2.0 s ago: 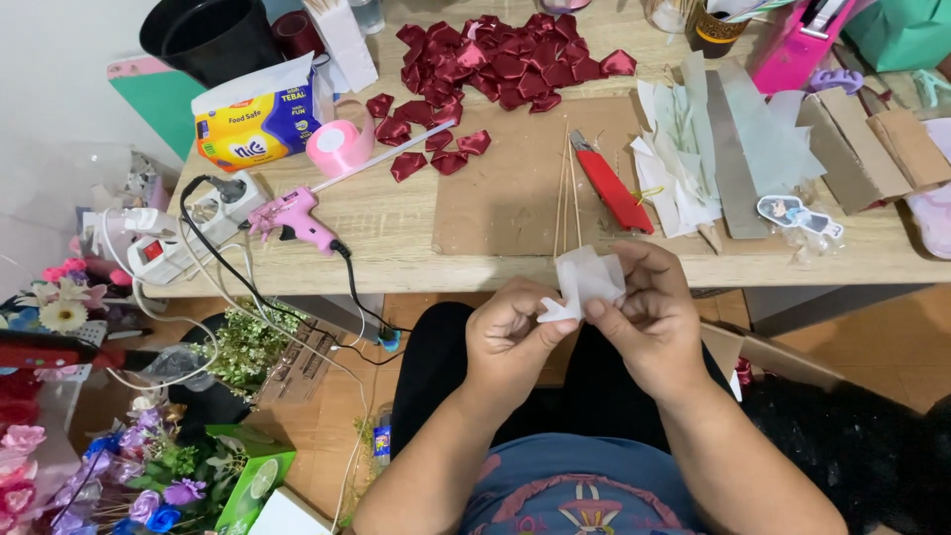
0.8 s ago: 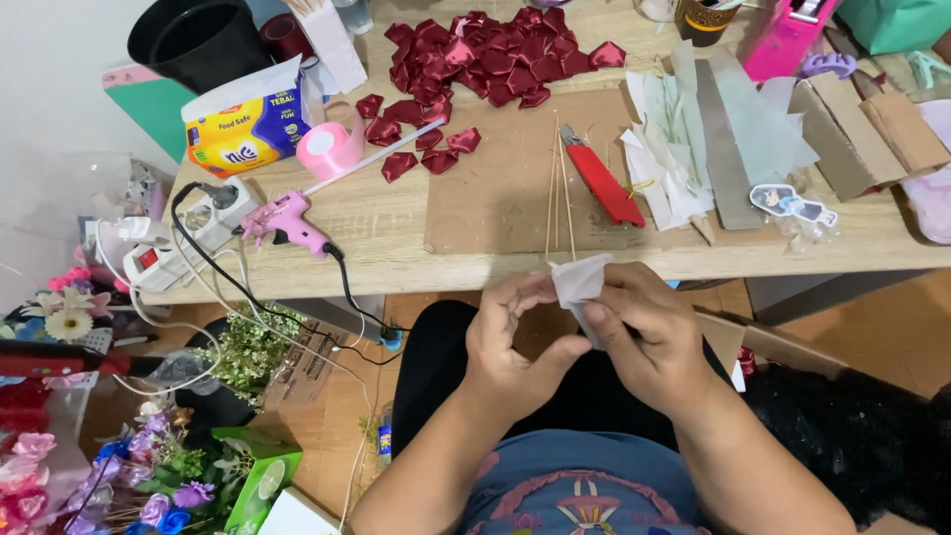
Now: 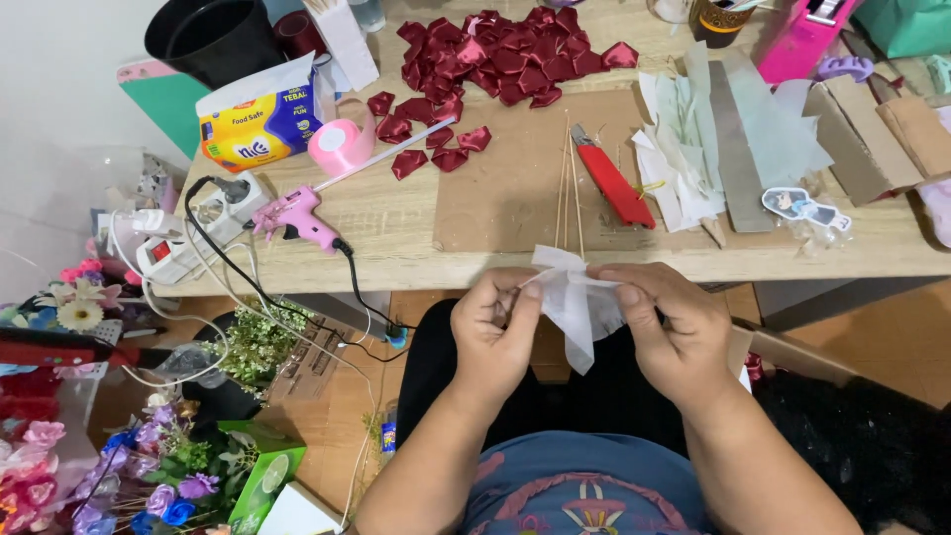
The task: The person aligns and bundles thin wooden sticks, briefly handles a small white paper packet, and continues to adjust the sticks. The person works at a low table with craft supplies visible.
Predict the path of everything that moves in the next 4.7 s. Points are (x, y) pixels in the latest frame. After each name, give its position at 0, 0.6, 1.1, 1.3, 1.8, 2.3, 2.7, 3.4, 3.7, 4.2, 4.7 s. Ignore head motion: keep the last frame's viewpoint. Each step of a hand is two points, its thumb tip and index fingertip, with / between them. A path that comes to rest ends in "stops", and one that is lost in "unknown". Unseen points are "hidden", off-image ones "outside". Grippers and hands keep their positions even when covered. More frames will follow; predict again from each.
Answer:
white tissue paper piece: (572, 302) (572, 295) (576, 296) (583, 289) (598, 298) (520, 214) (430, 143) (368, 173) (429, 180) (423, 167) (448, 51)
left hand: (537, 284)/(544, 281) (522, 290)/(522, 303) (532, 293)/(529, 303) (532, 289)/(528, 301) (567, 280)/(578, 256) (513, 248)/(507, 248) (443, 181)/(429, 185) (384, 202)/(377, 223) (402, 208)/(400, 203) (407, 198)/(409, 190) (458, 116)/(466, 89)
right hand: (621, 280)/(599, 272) (624, 272)/(613, 252) (615, 271)/(613, 267) (619, 265)/(618, 264) (609, 262)/(611, 259) (637, 267)/(634, 245) (641, 266)/(641, 241) (613, 268)/(606, 252) (611, 268)/(605, 252) (609, 270)/(603, 254) (621, 271)/(614, 256)

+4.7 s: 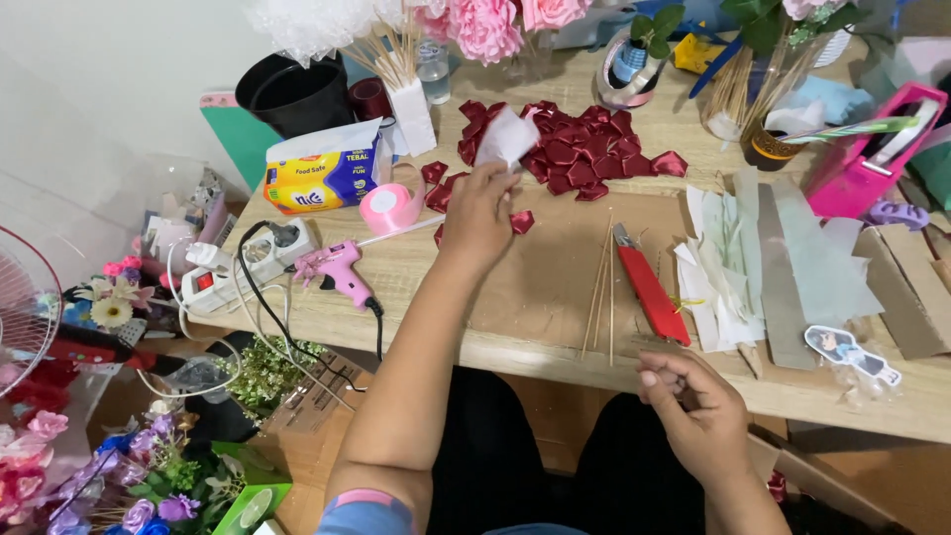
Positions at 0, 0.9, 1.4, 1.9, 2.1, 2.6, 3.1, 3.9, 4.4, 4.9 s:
white tissue paper piece: (507, 140) (545, 191) (538, 205) stops
long wooden skewer: (597, 282) (597, 282) (597, 282) (589, 279) (588, 285) (587, 281) (560, 264) (718, 362) (688, 348) (685, 337)
short wooden skewer: (600, 299) (600, 299) (600, 299) (590, 297) (590, 300) (573, 307) (541, 304) (655, 402) (621, 410) (631, 401)
left hand: (507, 198)/(517, 174) (508, 198)/(521, 175) (600, 312)/(589, 302) (580, 337)/(581, 319) (581, 338)/(575, 337) (547, 339)/(544, 338) (529, 329)/(525, 322) (609, 424)/(621, 428) (622, 427)/(631, 426) (624, 430)/(636, 428)
right hand: (648, 377)/(642, 360) (642, 380)/(636, 364) (615, 370)/(626, 350) (600, 370)/(610, 351) (601, 367)/(605, 350) (619, 371)/(615, 352) (619, 364)/(621, 348) (668, 378)/(658, 393) (651, 395)/(634, 390) (647, 391)/(637, 377)

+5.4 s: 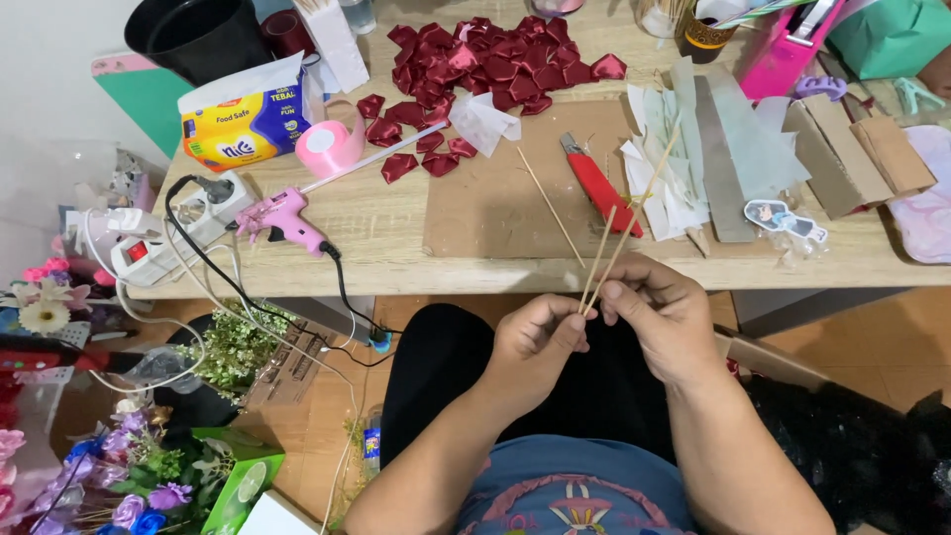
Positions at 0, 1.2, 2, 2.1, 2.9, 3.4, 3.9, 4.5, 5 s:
long wooden skewer: (635, 215) (649, 248) (654, 252) (658, 252) (637, 235) (647, 237) (654, 243) (651, 243) (658, 254)
short wooden skewer: (594, 270) (606, 290) (610, 297) (610, 297) (601, 276) (607, 280) (608, 285) (601, 295) (603, 301)
left hand: (580, 316)/(593, 315) (582, 338)/(594, 342) (590, 339)/(601, 337) (588, 337)/(600, 340) (580, 328)/(596, 328) (586, 325)/(600, 328) (586, 327)/(598, 334) (573, 319)/(585, 318) (573, 329)/(581, 321)
right hand: (606, 286)/(603, 276) (608, 308)/(605, 304) (615, 305)/(616, 312) (617, 305)/(617, 310) (608, 297)/(603, 294) (605, 300)/(605, 300) (597, 311)/(597, 311) (600, 300)/(601, 298) (610, 303)/(613, 309)

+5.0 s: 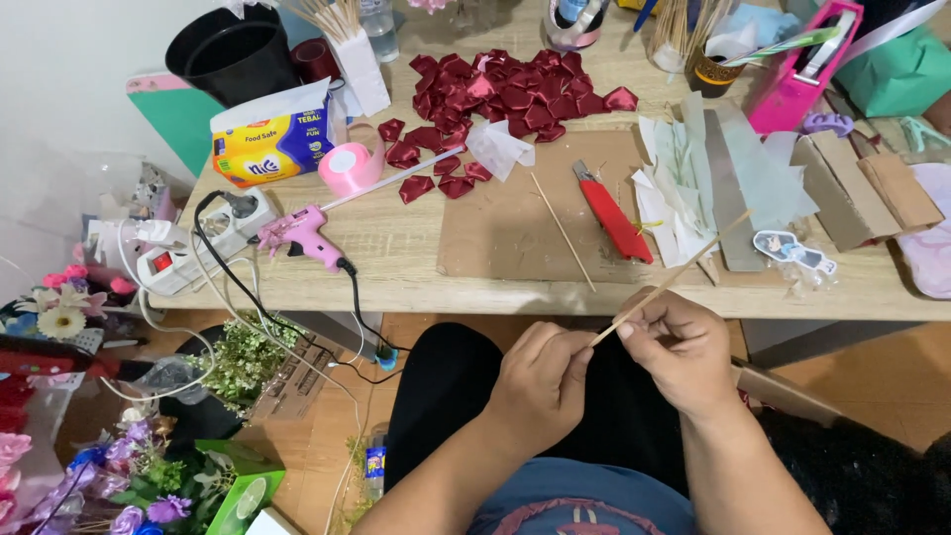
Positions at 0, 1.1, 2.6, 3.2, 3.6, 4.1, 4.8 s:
long wooden skewer: (670, 278) (665, 274) (644, 240) (720, 312) (719, 312) (554, 308) (515, 307)
short wooden skewer: (615, 322) (618, 321) (598, 294) (498, 285) (492, 281) (419, 238) (412, 238)
left hand: (586, 349)/(593, 342) (590, 352)/(593, 345) (584, 345)/(595, 341) (526, 303)/(538, 300) (535, 302)/(540, 294) (454, 259)/(450, 261) (447, 262)/(445, 268)
right hand: (622, 325)/(625, 331) (623, 320)/(629, 333) (606, 318)/(601, 315) (669, 313)/(687, 314) (656, 310)/(677, 307) (592, 347)/(572, 323) (578, 358)/(562, 330)

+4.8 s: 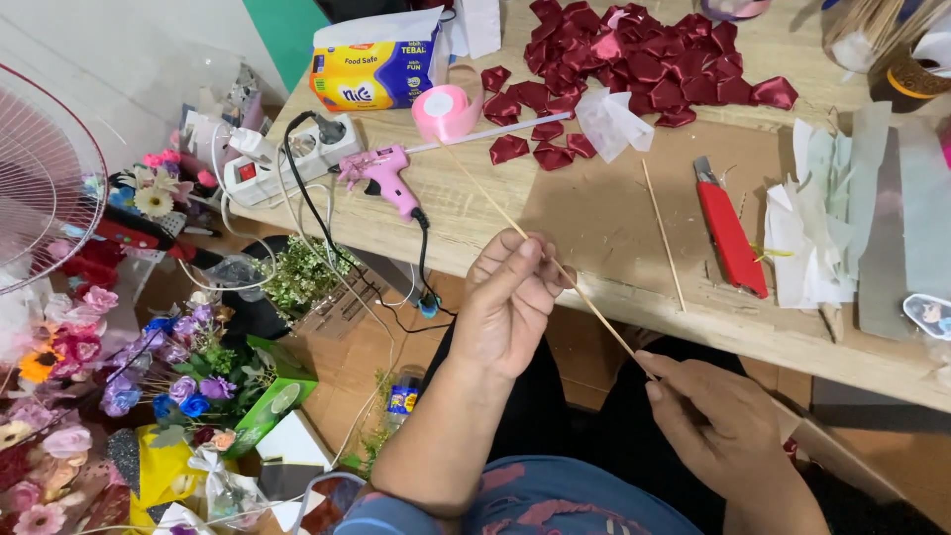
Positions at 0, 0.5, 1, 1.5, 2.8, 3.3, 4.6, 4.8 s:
long wooden skewer: (594, 312) (596, 311) (599, 313) (599, 319) (846, 269) (840, 286) (748, 296) (709, 290)
short wooden skewer: (502, 213) (498, 203) (510, 196) (510, 199) (713, 366) (674, 338) (603, 280) (613, 325)
left hand: (534, 247)/(530, 253) (540, 246)/(535, 248) (549, 248)/(547, 249) (550, 252)/(547, 255) (698, 391)/(710, 378) (664, 345)/(697, 336) (601, 291)/(605, 275) (628, 311)/(624, 282)
right hand: (652, 386)/(643, 352) (651, 382)/(639, 350) (652, 383)/(640, 349) (653, 383)/(639, 347) (747, 345)/(819, 291) (797, 333)/(790, 299) (743, 334)/(733, 310) (691, 336)/(691, 309)

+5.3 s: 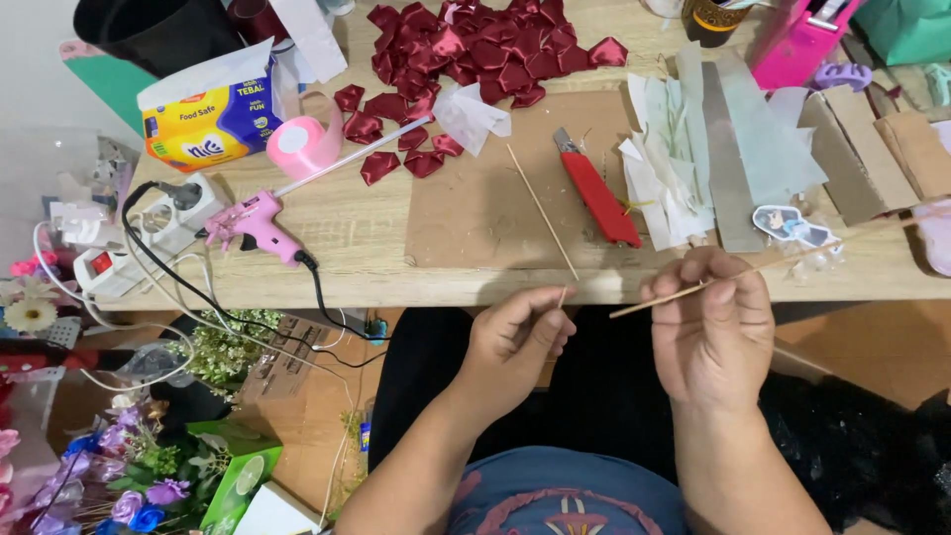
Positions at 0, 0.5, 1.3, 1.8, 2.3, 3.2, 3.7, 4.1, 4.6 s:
long wooden skewer: (773, 263) (763, 279) (753, 236) (558, 243) (487, 266) (491, 265) (472, 252) (484, 266) (523, 282)
short wooden skewer: (559, 303) (566, 311) (567, 315) (499, 290) (497, 275) (501, 275) (485, 262) (493, 274) (529, 294)
short wooden skewer: (542, 211) (542, 211) (542, 211) (542, 211) (542, 211) (511, 204) (476, 239) (496, 219) (547, 196)
left hand: (559, 314)/(573, 298) (562, 320)/(587, 303) (568, 316)/(585, 304) (482, 286)/(482, 282) (502, 275)/(497, 257) (493, 265)/(489, 247) (489, 264)/(483, 249) (478, 264)/(472, 245) (530, 284)/(530, 264)
right hand: (721, 285)/(712, 261) (707, 288)/(717, 275) (626, 293)/(657, 256) (601, 316)/(586, 294) (548, 326)/(527, 297) (570, 275)/(567, 265) (544, 300)/(541, 297) (562, 280)/(567, 280) (545, 298)/(542, 266)

